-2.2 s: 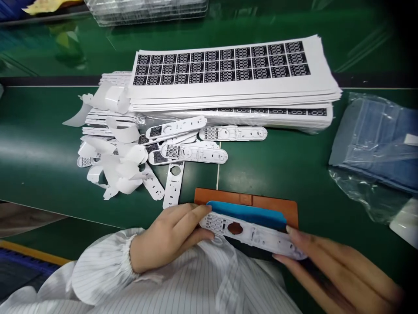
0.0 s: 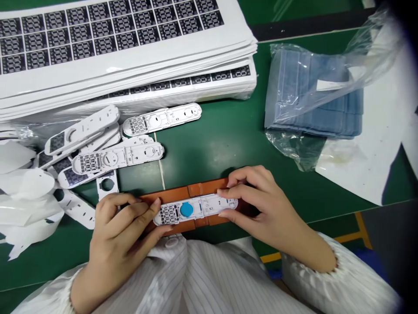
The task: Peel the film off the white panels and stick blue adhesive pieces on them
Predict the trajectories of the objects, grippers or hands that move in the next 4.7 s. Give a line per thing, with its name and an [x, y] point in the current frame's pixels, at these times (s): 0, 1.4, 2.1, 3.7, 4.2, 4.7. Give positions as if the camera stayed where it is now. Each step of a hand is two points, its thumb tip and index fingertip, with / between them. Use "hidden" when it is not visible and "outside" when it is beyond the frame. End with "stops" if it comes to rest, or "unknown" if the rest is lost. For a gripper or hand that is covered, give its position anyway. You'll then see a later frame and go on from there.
white plastic panel: [196, 208] [193, 203] [237, 135] stops
blue adhesive piece: [187, 209] [186, 205] [237, 135] stops
left hand: [160, 218]/[161, 201] [157, 221]/[160, 200] [162, 228]/[156, 192] [148, 228]/[147, 216] [151, 226]/[145, 217] unknown
right hand: [221, 205]/[221, 197] [226, 197]/[219, 193] [184, 202]/[177, 193] [165, 209]/[160, 208] unknown

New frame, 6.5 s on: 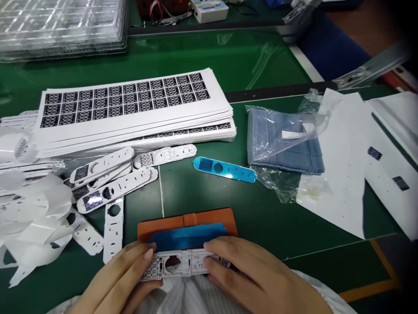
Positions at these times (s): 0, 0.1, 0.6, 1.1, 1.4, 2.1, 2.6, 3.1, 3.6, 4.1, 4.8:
white plastic panel: [186, 263] [182, 262] [177, 266] [187, 239] [187, 238] [189, 238] [190, 238] [191, 238] [184, 239] [186, 238] [182, 239]
left hand: [149, 286]/[154, 256] [146, 285]/[155, 261] [139, 281]/[142, 252] [155, 249]/[154, 229] [155, 248]/[154, 229] [157, 247]/[155, 229] [159, 247]/[151, 215] [157, 265]/[149, 227] [154, 249]/[154, 231] stops
right hand: [223, 273]/[206, 261] [223, 277]/[203, 258] [226, 287]/[205, 267] [212, 238]/[208, 232] [214, 237]/[210, 231] [219, 241]/[211, 239] unknown

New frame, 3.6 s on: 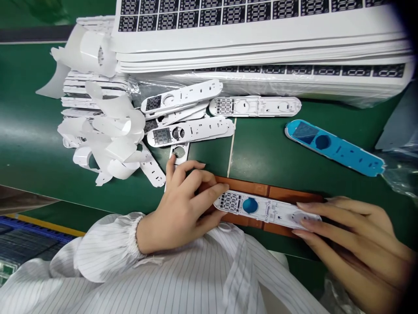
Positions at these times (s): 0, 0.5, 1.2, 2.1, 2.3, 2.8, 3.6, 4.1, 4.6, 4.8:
white plastic panel: [266, 210] [266, 210] [263, 210] [256, 210] [254, 209] [255, 207] [340, 144] stops
left hand: [222, 205]/[226, 189] [224, 207]/[226, 188] [220, 205]/[224, 190] [222, 205]/[227, 195] [223, 205]/[230, 196] [218, 202]/[228, 190] [206, 202]/[219, 187] [208, 203]/[212, 187] stops
right hand: [300, 222]/[299, 221] [296, 224]/[307, 220] [296, 225]/[306, 224] [294, 224]/[322, 212] [293, 220]/[310, 212] [308, 224]/[306, 215] [305, 191]/[290, 180] [218, 202]/[214, 197] [213, 198]/[217, 201] [216, 202]/[219, 205]

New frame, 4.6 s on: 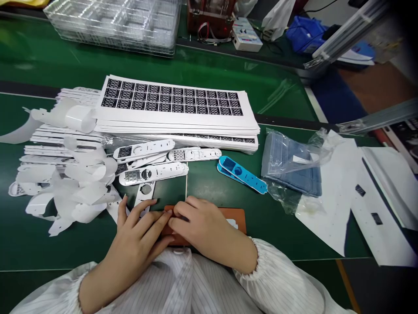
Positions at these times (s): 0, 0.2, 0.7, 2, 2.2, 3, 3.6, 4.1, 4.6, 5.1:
white backing film strip: [209, 222] [209, 222] [209, 222] [204, 224] [203, 223] [204, 223] [202, 226] [197, 245] [186, 282] [116, 148]
left hand: [172, 231]/[171, 214] [171, 230]/[171, 215] [169, 231]/[169, 213] [168, 231]/[168, 213] [168, 231]/[167, 212] [166, 240]/[169, 220] [175, 245]/[171, 225] [179, 244]/[174, 223] [154, 244]/[169, 243] [55, 164]/[46, 138]
right hand: [173, 224]/[177, 226] [175, 226]/[179, 229] [177, 226]/[173, 224] [177, 226]/[174, 226] [177, 223]/[168, 219] [178, 223]/[175, 226] [208, 222]/[202, 226] unknown

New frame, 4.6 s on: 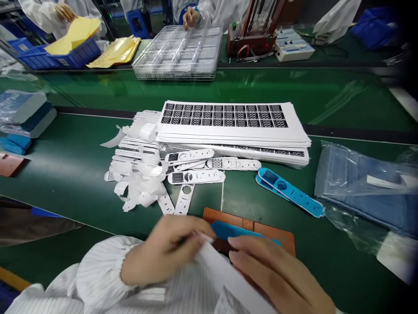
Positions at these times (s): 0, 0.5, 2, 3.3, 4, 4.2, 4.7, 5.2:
white plastic panel: [184, 200] [183, 201] [245, 270] [249, 242] [243, 242] [241, 241] [242, 241] [288, 197]
white backing film strip: [225, 275] [169, 154] stops
left hand: [200, 230]/[211, 234] [139, 161]/[137, 144] [213, 260]/[219, 245] [220, 236]/[223, 218] [216, 232]/[223, 219] [215, 232]/[223, 219] [220, 231]/[225, 219] [207, 227]/[216, 207]

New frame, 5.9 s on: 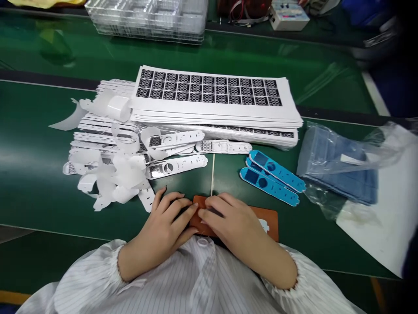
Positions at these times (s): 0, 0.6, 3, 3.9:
white backing film strip: [234, 222] [233, 221] [228, 278] [154, 155]
left hand: [193, 223]/[198, 206] [194, 224]/[200, 210] [240, 276]/[259, 224] [153, 198]/[164, 193]
right hand: [208, 212]/[202, 215] [205, 221]/[201, 214] [253, 266]/[233, 253] [210, 235]/[195, 231]

